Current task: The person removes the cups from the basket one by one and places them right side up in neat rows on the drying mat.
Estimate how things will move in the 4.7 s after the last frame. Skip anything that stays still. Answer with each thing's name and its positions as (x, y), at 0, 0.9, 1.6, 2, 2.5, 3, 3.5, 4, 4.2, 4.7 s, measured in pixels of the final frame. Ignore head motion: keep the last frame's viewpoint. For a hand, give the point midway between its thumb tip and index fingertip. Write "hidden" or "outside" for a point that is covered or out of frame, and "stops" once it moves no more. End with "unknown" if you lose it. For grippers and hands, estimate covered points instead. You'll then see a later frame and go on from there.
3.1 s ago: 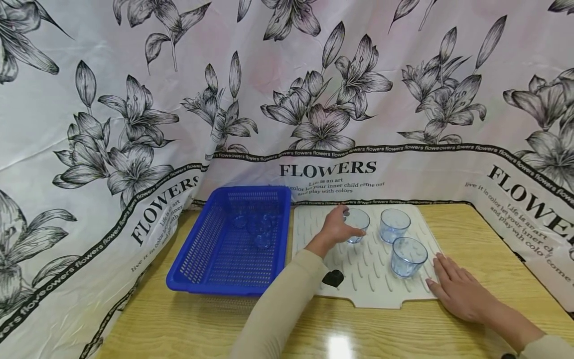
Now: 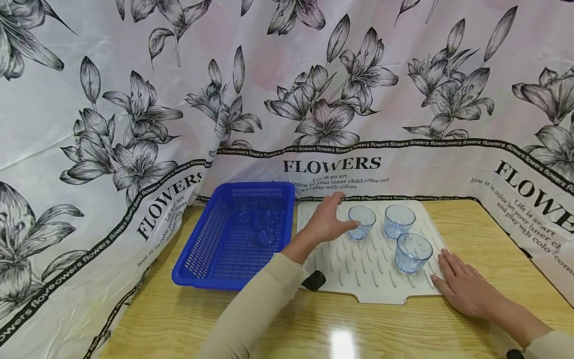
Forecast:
clear blue glass cup: (265, 229) (265, 229) (265, 229) (265, 229) (265, 229) (265, 229) (265, 229) (262, 229) (262, 227) (259, 216)
left hand: (355, 207) (303, 196) (271, 197) (264, 202) (267, 212) (269, 220) (270, 222) (269, 222) (269, 219) (268, 209)

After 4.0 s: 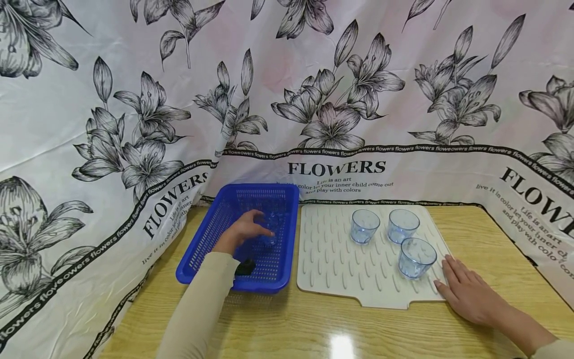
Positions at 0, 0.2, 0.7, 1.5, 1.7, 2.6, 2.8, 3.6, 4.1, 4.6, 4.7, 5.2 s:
clear blue glass cup: (266, 230) (266, 228) (264, 217) (270, 207) (273, 207) (283, 209) (286, 210) (302, 215) (312, 220) (329, 223) (331, 224) (342, 231)
left hand: (273, 223) (273, 220) (272, 210) (278, 200) (280, 199) (291, 203) (294, 203) (308, 210) (319, 214) (334, 218) (337, 219) (349, 225)

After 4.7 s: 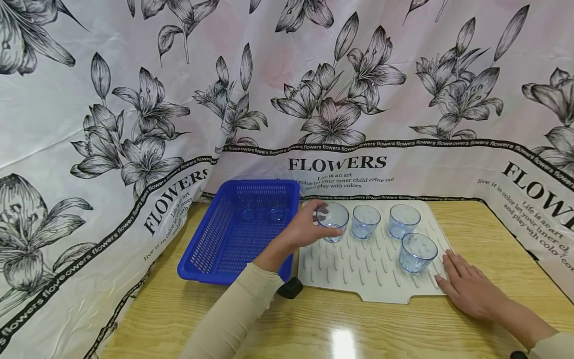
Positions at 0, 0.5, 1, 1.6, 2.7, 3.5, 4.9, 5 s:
clear blue glass cup: (332, 220) (342, 227) (352, 233) (361, 241) (371, 252) stops
left hand: (338, 215) (349, 222) (359, 228) (367, 236) (378, 246) (377, 246) (355, 228) (352, 226)

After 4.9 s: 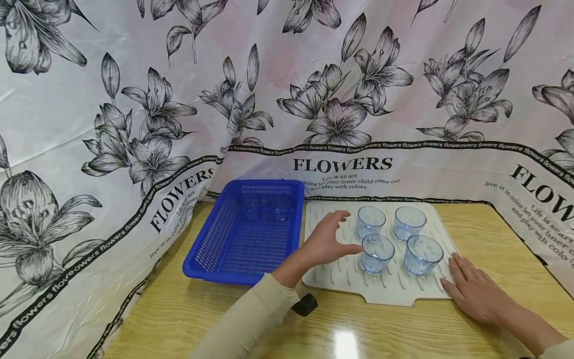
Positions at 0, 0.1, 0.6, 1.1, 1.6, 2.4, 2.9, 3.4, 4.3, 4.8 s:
left hand: (360, 229) (357, 226) (333, 211) (310, 208) (286, 204) (266, 199) (258, 197) (254, 196) (251, 202) (251, 201)

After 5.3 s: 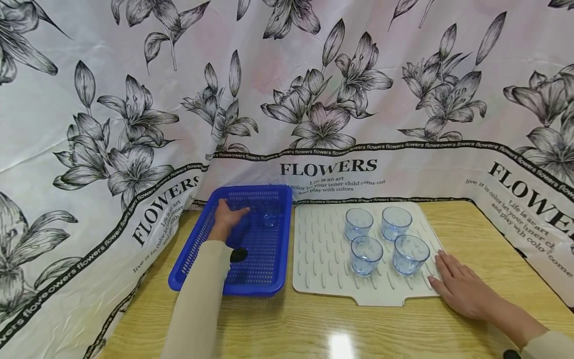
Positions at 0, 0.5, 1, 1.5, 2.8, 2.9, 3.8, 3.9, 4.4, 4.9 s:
clear blue glass cup: (238, 208) (233, 203) (234, 201) (244, 196) (276, 198) (280, 199) (312, 216) (314, 217) (316, 221) (320, 228)
left hand: (241, 203) (237, 197) (239, 192) (248, 189) (282, 192) (286, 194) (317, 211) (318, 213) (319, 212) (319, 219)

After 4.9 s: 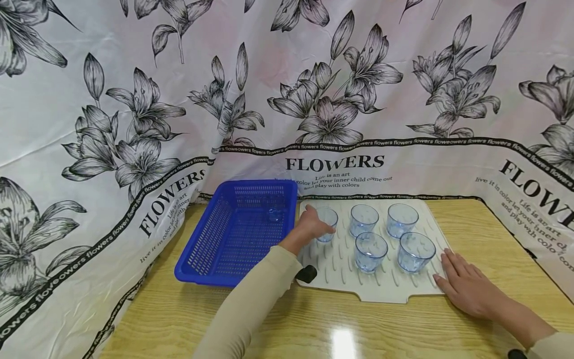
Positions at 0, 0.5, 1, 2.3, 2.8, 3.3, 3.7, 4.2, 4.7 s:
left hand: (324, 215) (324, 216) (325, 214) (324, 202) (305, 199) (281, 192) (271, 195) stops

